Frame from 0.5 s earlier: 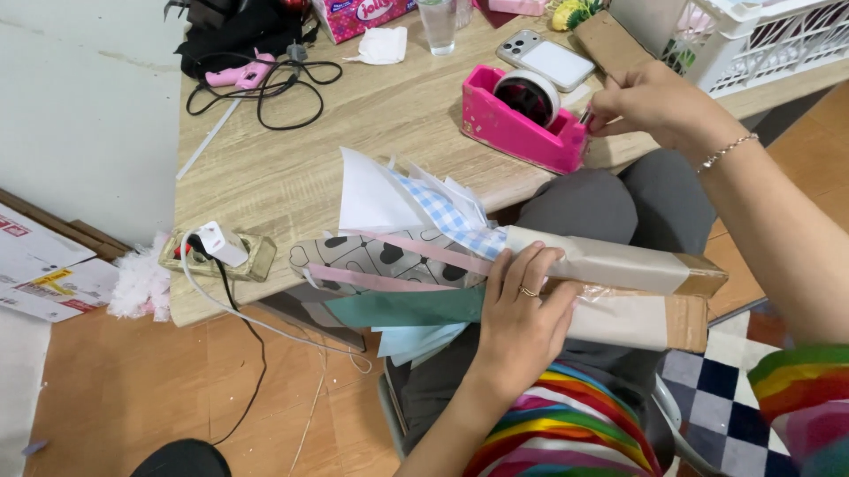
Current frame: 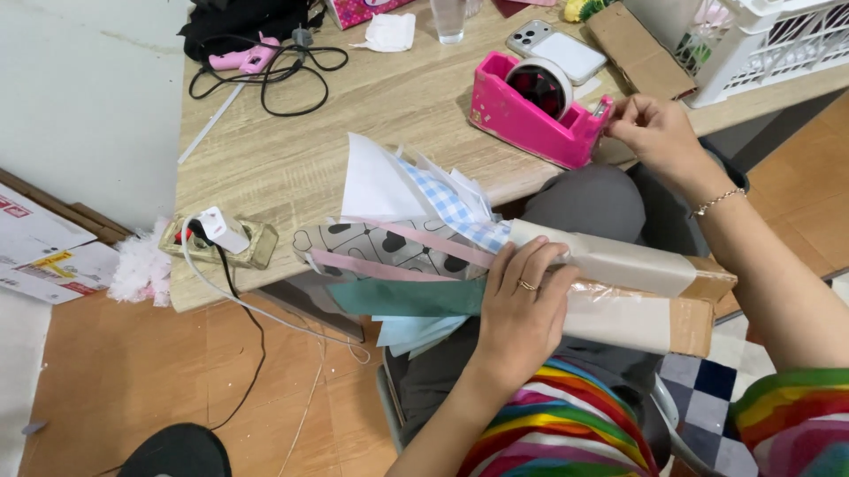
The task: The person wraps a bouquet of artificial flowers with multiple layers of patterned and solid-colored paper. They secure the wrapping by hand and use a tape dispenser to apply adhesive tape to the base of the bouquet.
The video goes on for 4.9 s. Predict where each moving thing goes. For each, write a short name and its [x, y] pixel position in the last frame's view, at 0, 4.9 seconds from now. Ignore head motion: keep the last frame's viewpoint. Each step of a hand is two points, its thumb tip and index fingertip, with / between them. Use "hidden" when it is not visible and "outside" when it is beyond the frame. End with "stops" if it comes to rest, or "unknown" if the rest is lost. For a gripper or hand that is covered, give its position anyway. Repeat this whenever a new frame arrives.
paper-wrapped bouquet: [504, 276] [641, 272]
pink tape dispenser: [537, 111] [589, 121]
right hand: [609, 127]/[631, 133] [618, 299]/[609, 289]

